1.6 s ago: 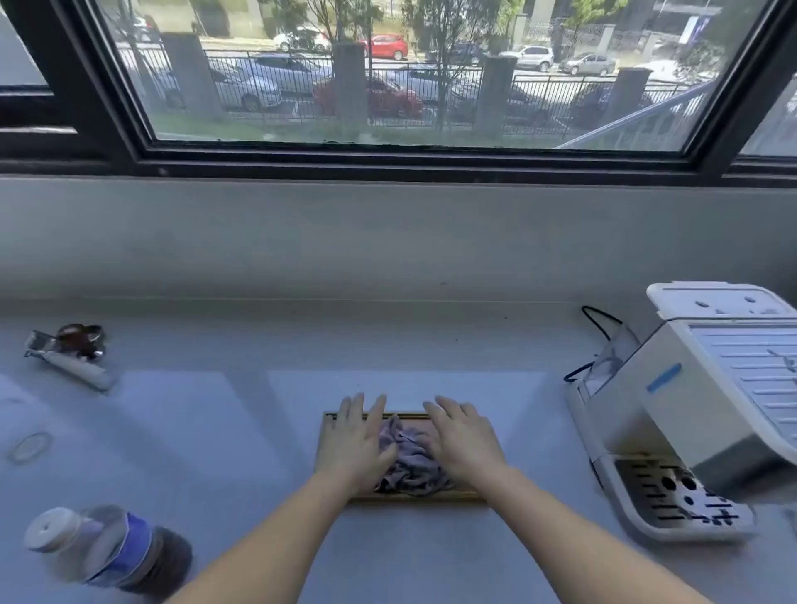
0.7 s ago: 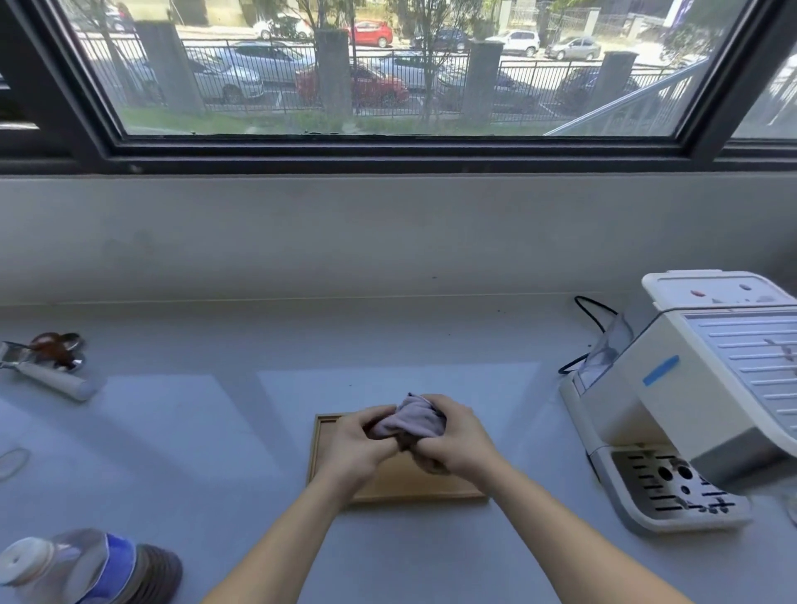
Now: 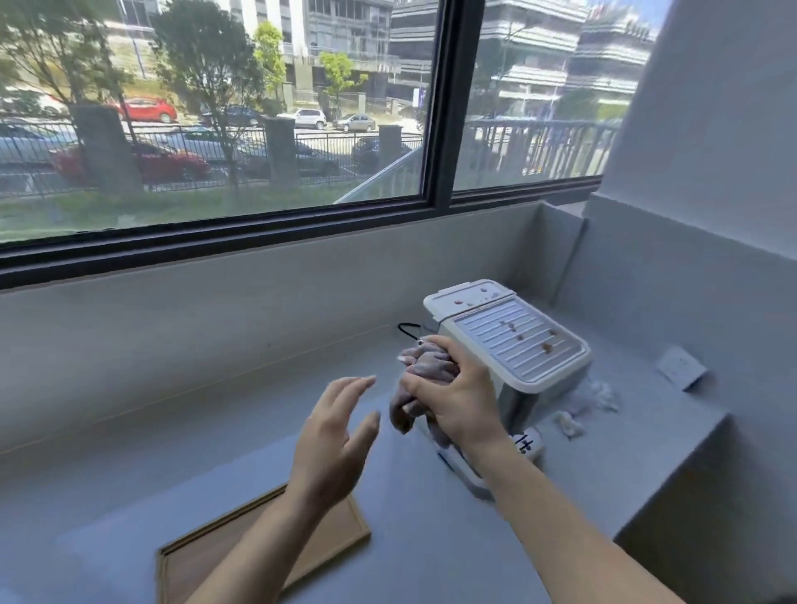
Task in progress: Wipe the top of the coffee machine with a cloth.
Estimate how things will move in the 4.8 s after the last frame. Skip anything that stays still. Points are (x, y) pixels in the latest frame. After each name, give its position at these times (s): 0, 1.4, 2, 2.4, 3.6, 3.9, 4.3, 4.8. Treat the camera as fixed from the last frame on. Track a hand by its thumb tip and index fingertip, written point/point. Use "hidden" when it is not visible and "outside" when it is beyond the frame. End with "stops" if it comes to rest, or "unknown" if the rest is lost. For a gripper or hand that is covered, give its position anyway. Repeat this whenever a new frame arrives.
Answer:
gray-purple cloth: (426, 380) (584, 342) (559, 342) (556, 354) (539, 343) (518, 332) (501, 335) (532, 335)
left hand: (375, 413)/(376, 381) (537, 368)/(532, 376) (540, 367)/(533, 374) (541, 366)/(533, 373) (542, 368)/(530, 375) (543, 369)/(534, 375) (543, 372)/(532, 377) (565, 348)/(532, 309)
right hand: (405, 380)/(418, 345) (572, 343)/(569, 335) (554, 340)/(542, 329) (555, 359)/(538, 346) (536, 351)/(522, 340) (511, 333)/(503, 328) (498, 342)/(482, 328) (538, 333)/(519, 315)

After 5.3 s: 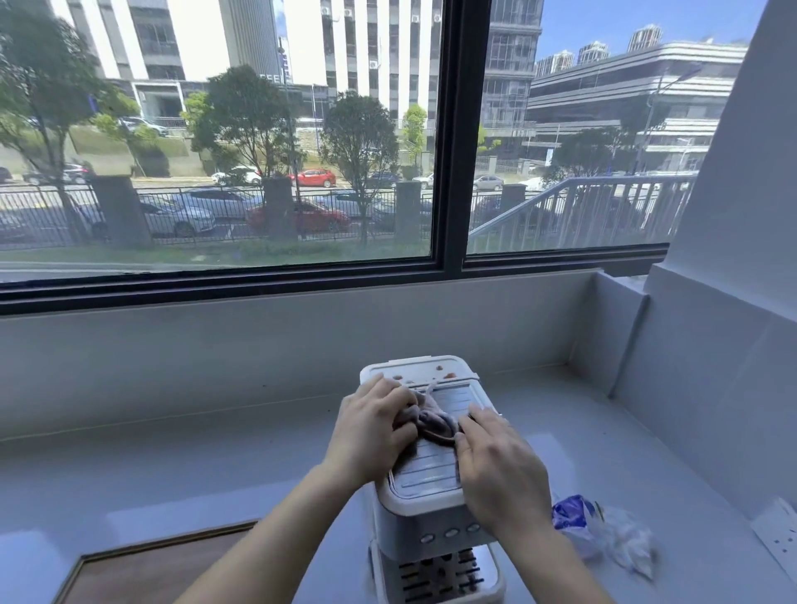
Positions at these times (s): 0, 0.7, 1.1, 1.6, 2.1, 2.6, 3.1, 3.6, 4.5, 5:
gray-purple cloth: (423, 421) (399, 387) (395, 385) (420, 391) (446, 413) (470, 399) (447, 388) (449, 388) (402, 373) (380, 371)
left hand: (410, 423)/(414, 409) (387, 404)/(386, 403) (380, 391)/(377, 392) (418, 404)/(411, 401) (448, 424)/(460, 388) (445, 444)/(414, 387) (447, 455)/(415, 398) (446, 452)/(413, 395) (442, 449)/(413, 392) (435, 450)/(416, 415)
right hand: (463, 437)/(460, 425) (457, 446)/(455, 425) (458, 449)/(458, 427) (458, 451)/(458, 430) (449, 407)/(448, 379) (473, 403)/(475, 383) (445, 384)/(445, 379) (452, 379)/(449, 376) (405, 374)/(398, 363) (380, 369)/(372, 361)

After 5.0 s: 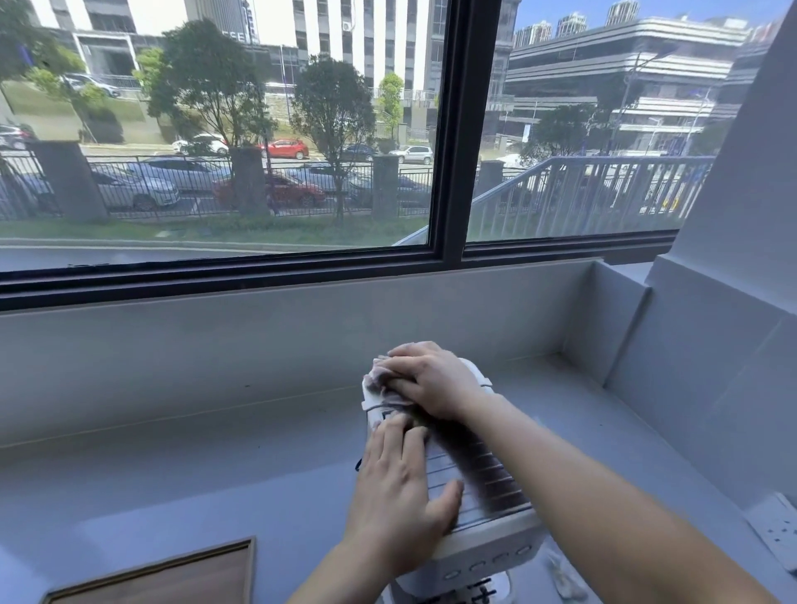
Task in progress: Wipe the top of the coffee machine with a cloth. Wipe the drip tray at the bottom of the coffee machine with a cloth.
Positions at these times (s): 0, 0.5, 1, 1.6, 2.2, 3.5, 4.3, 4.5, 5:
gray-purple cloth: (387, 381) (416, 393) (480, 411) (478, 438) (509, 452) (480, 590) outside outside outside
left hand: (460, 478)/(433, 435) (458, 479)/(431, 436) (456, 477)/(426, 437) (445, 475)/(423, 441) (422, 460)/(420, 444) outside/(373, 585) outside/(377, 583) outside/(377, 585) outside/(377, 582)
right hand: (387, 380)/(377, 369) (419, 396)/(412, 383) (493, 427)/(473, 407) (485, 448)/(469, 432) (528, 463)/(510, 458) (488, 602)/(480, 579) outside/(466, 585) outside/(472, 595) outside

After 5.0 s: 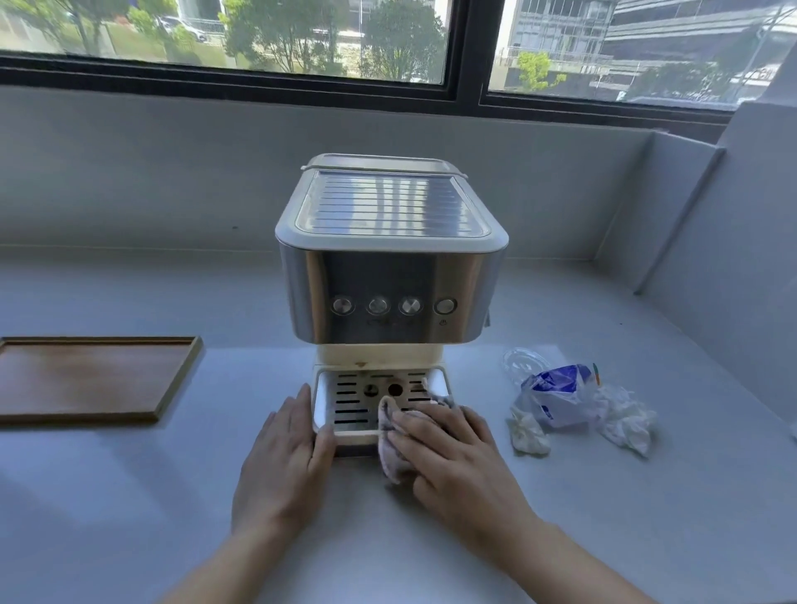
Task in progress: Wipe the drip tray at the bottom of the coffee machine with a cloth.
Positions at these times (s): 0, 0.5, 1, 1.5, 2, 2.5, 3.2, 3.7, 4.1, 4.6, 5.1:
gray-purple cloth: (397, 436) (425, 415) (413, 391) (401, 390) (395, 390) (384, 399) (398, 393) (330, 404) (344, 404) (334, 400) (401, 385)
left hand: (319, 422)/(302, 381) (318, 420)/(301, 379) (318, 427)/(302, 383) (321, 425)/(305, 379) (319, 430)/(301, 380) (322, 424)/(305, 381) (320, 427)/(304, 380) (316, 425)/(323, 387) (316, 441)/(321, 414) (318, 440)/(318, 430) (321, 417)/(313, 394)
right hand: (421, 470)/(394, 438) (439, 420)/(427, 405) (416, 378)/(411, 381) (405, 384)/(404, 381) (397, 395)/(392, 380) (404, 411)/(392, 419) (417, 404)/(397, 399) (342, 417)/(325, 409) (359, 412)/(336, 402) (338, 407)/(329, 389) (405, 378)/(418, 383)

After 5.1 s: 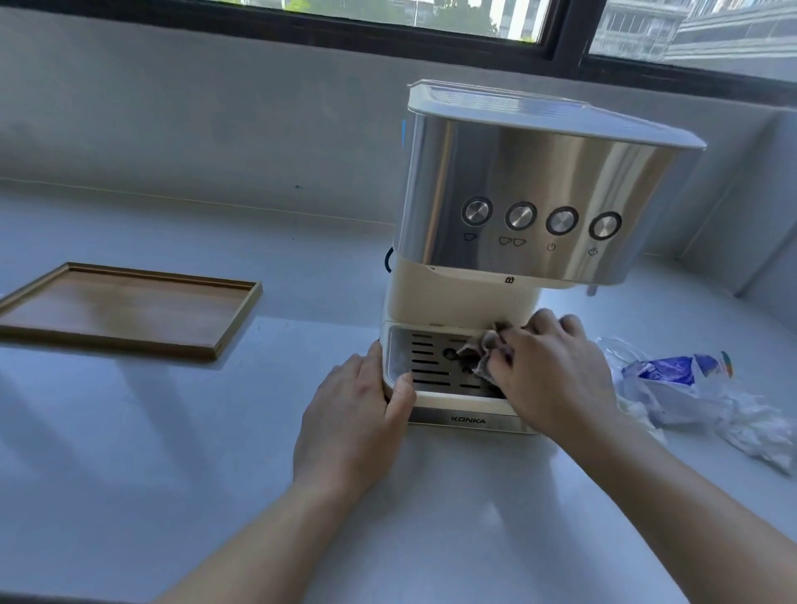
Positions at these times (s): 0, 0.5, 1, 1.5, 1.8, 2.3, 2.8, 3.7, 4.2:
gray-purple cloth: (487, 352) (456, 344) (453, 343) (468, 346) (449, 370) (412, 322) (410, 352) (521, 351) (513, 455)
left hand: (402, 372)/(386, 350) (403, 372)/(391, 345) (398, 376)/(386, 338) (398, 371)/(382, 334) (398, 372)/(384, 337) (397, 367)/(383, 343) (402, 381)/(391, 367) (413, 405)/(407, 376) (412, 403)/(398, 365)
right hand: (495, 343)/(505, 353) (463, 339)/(464, 342) (465, 332)/(462, 342) (481, 341)/(479, 340) (455, 362)/(445, 352) (413, 327)/(418, 314) (427, 365)/(412, 351) (530, 351)/(514, 347) (528, 500)/(511, 461)

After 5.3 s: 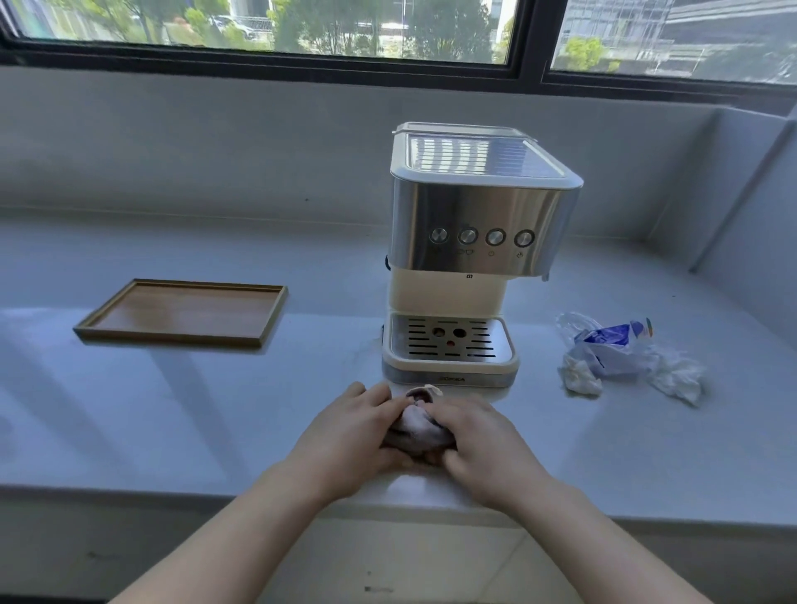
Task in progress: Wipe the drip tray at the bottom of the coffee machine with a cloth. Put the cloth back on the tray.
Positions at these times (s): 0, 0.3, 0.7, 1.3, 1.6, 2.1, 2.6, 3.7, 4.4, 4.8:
gray-purple cloth: (417, 426) (392, 446) (330, 424) (236, 386) (143, 353) (42, 317) (122, 313) (148, 388) (133, 386) (131, 380)
left hand: (412, 449)/(415, 399) (376, 460)/(363, 440) (308, 440)/(290, 421) (204, 412)/(183, 387) (109, 380)/(95, 348) (15, 340)/(12, 317) (97, 329)/(90, 314) (97, 410)/(136, 373) (84, 403)/(121, 371) (89, 364)/(123, 336)
right hand: (442, 442)/(417, 418) (404, 466)/(405, 449) (322, 454)/(331, 423) (229, 417)/(251, 385) (135, 385)/(161, 350) (13, 340)/(54, 318) (116, 327)/(144, 315) (150, 407)/(170, 382) (135, 416)/(166, 379) (132, 365)/(181, 337)

